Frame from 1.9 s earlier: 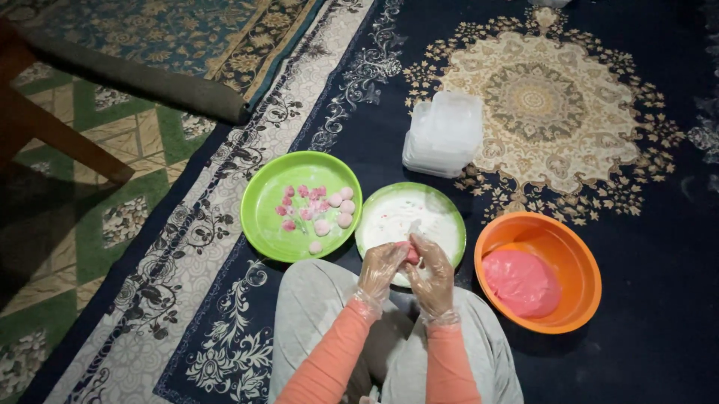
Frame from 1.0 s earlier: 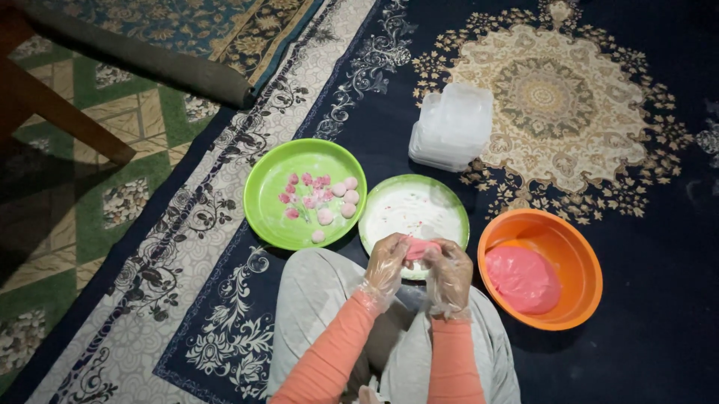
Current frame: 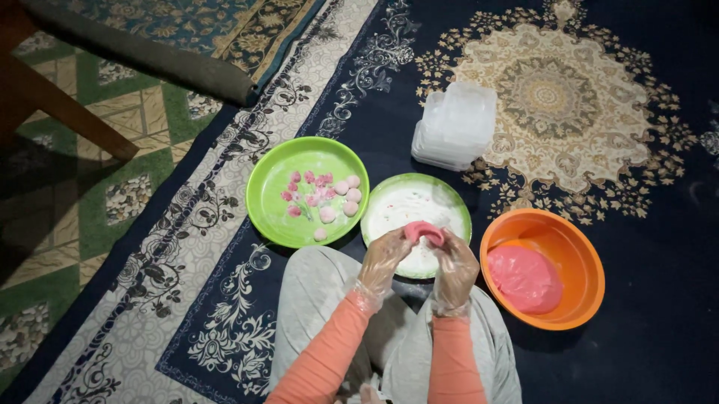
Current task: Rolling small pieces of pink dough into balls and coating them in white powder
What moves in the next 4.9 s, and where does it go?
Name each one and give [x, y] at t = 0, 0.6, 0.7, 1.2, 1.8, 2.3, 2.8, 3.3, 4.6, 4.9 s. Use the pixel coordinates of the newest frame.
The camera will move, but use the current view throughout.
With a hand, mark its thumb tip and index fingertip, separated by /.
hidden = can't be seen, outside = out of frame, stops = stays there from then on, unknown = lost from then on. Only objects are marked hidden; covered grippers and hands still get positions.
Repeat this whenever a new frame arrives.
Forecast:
small piece of pink dough: [424, 231] [414, 239] [409, 239] [410, 249] [431, 251] [427, 245] [415, 236] [407, 245] [423, 246] [424, 234]
left hand: [414, 240]/[412, 229] [429, 253]/[418, 233] [423, 247]/[412, 233] [411, 237]/[401, 252] [411, 239]/[411, 256] [406, 242]/[410, 251] [419, 249]/[413, 235] [409, 241]/[414, 250] [400, 238]/[400, 242] [414, 243]/[412, 228]
right hand: [429, 246]/[444, 229] [411, 252]/[422, 232] [406, 256]/[414, 236] [403, 256]/[412, 236] [457, 241]/[457, 243] [454, 241]/[456, 239] [423, 249]/[436, 232] [408, 254]/[411, 236] [451, 245]/[457, 240] [434, 246]/[446, 229]

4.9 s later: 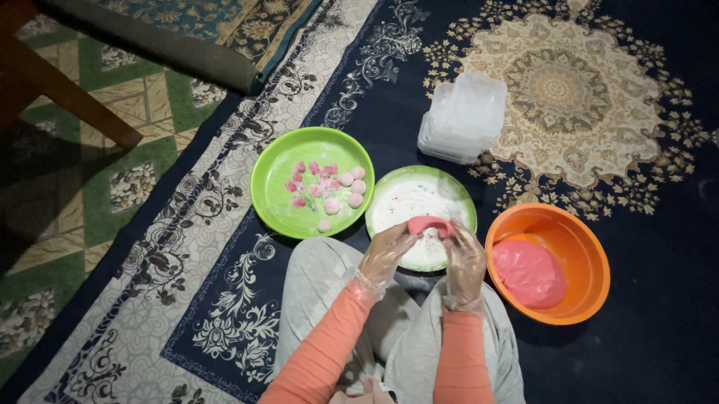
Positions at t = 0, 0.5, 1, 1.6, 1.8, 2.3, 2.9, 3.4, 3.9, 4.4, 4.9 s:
small piece of pink dough: [429, 224] [426, 233] [421, 250] [427, 245] [431, 245] [430, 240] [426, 234] [416, 244] [427, 241] [426, 235] [409, 245]
left hand: [420, 234]/[418, 219] [435, 245]/[427, 230] [424, 240]/[421, 250] [412, 236]/[416, 244] [407, 235]/[414, 242] [410, 234]/[412, 237] [432, 246]/[423, 233] [416, 236]/[415, 237] [407, 232]/[412, 241] [404, 231]/[406, 237] [399, 230]/[401, 215]
right hand: [439, 237]/[452, 220] [420, 244]/[446, 217] [408, 256]/[418, 237] [454, 238]/[456, 237] [464, 238]/[466, 238] [460, 236]/[459, 236] [419, 243]/[441, 223] [407, 251]/[417, 234] [446, 241]/[450, 235] [455, 240]/[456, 226] [422, 251]/[420, 235]

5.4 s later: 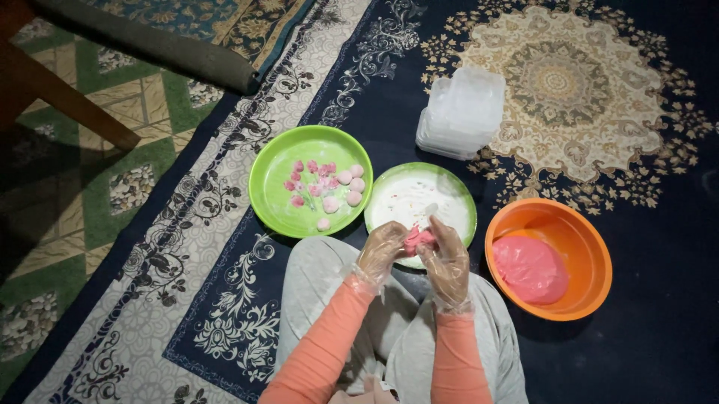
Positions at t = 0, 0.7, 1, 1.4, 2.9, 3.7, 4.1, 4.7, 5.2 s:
small piece of pink dough: [418, 239] [412, 239] [422, 238] [417, 233] [410, 234] [418, 249] [431, 239] [434, 248] [421, 241]
left hand: [411, 235]/[411, 232] [411, 228]/[411, 236] [414, 233]/[415, 230] [422, 241]/[421, 218] [401, 216]/[412, 216] [419, 216]/[437, 250] [438, 243]/[439, 228] [428, 236]/[439, 230] [417, 230]/[422, 235]
right hand: [419, 246]/[434, 219] [451, 243]/[457, 214] [417, 243]/[429, 236] [418, 246]/[424, 239] [400, 258]/[424, 222] [413, 251]/[416, 230] [440, 242]/[435, 237] [447, 237]/[447, 225] [426, 247]/[437, 225]

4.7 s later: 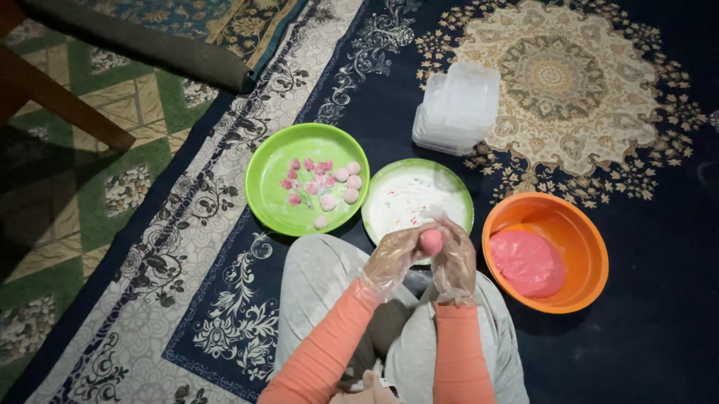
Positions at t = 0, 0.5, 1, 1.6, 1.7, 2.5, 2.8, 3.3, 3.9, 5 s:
small piece of pink dough: [430, 241] [416, 234] [415, 235] [423, 243] [416, 236] [413, 236] [421, 239] [407, 235] [390, 231] [443, 211]
left hand: [423, 229]/[435, 222] [412, 224]/[417, 229] [405, 216]/[410, 237] [420, 231]/[424, 259] [408, 216]/[423, 237] [404, 221]/[416, 232] [415, 224]/[425, 229] [402, 222]/[409, 218] [387, 220]/[391, 206] [321, 198]/[344, 188]
right hand: [443, 230]/[443, 218] [422, 240]/[432, 218] [402, 247]/[423, 216] [401, 256]/[426, 239] [420, 248]/[422, 234] [423, 237]/[421, 225] [435, 227]/[428, 224] [456, 226]/[448, 211] [476, 227]/[461, 215] [431, 211]/[443, 198]

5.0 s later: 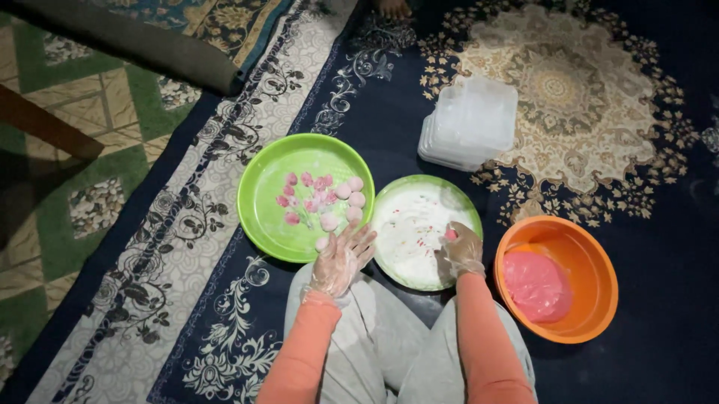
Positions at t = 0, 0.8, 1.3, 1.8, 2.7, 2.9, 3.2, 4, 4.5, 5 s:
small piece of pink dough: [452, 236] [426, 232] [410, 230] [419, 229] [429, 263] [431, 270] hidden hidden [443, 247] [453, 253]
right hand: [440, 236]/[451, 221] [430, 198]/[430, 192] [413, 232]/[417, 220] [423, 228]/[422, 214] [409, 261]/[408, 253] [444, 260]/[440, 257] [421, 268]/[422, 267] [439, 251]/[442, 248] [460, 244]/[462, 246] [448, 256]/[449, 254]

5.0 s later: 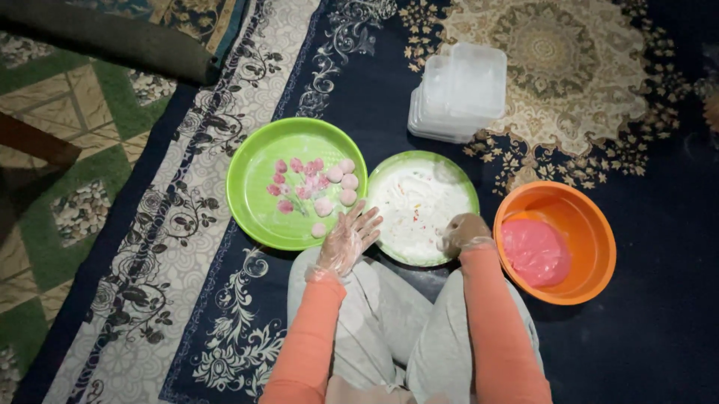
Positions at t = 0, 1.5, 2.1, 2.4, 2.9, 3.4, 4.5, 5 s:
small piece of pink dough: [452, 227] [425, 247] [427, 237] [429, 232] [431, 222] [437, 213] [426, 212] hidden
left hand: [339, 212]/[362, 202] [338, 215]/[360, 205] [393, 197]/[404, 193] [428, 208]/[439, 210] [435, 203]/[443, 210] [436, 187]/[471, 198] [412, 197]/[434, 194] [422, 228]/[427, 221]
right hand: [447, 230]/[448, 228] [425, 246]/[425, 246] [432, 211]/[431, 218] [437, 208]/[440, 204] [444, 201]/[428, 182] [452, 197]/[447, 171] [435, 199]/[435, 176] [471, 203]/[452, 184]

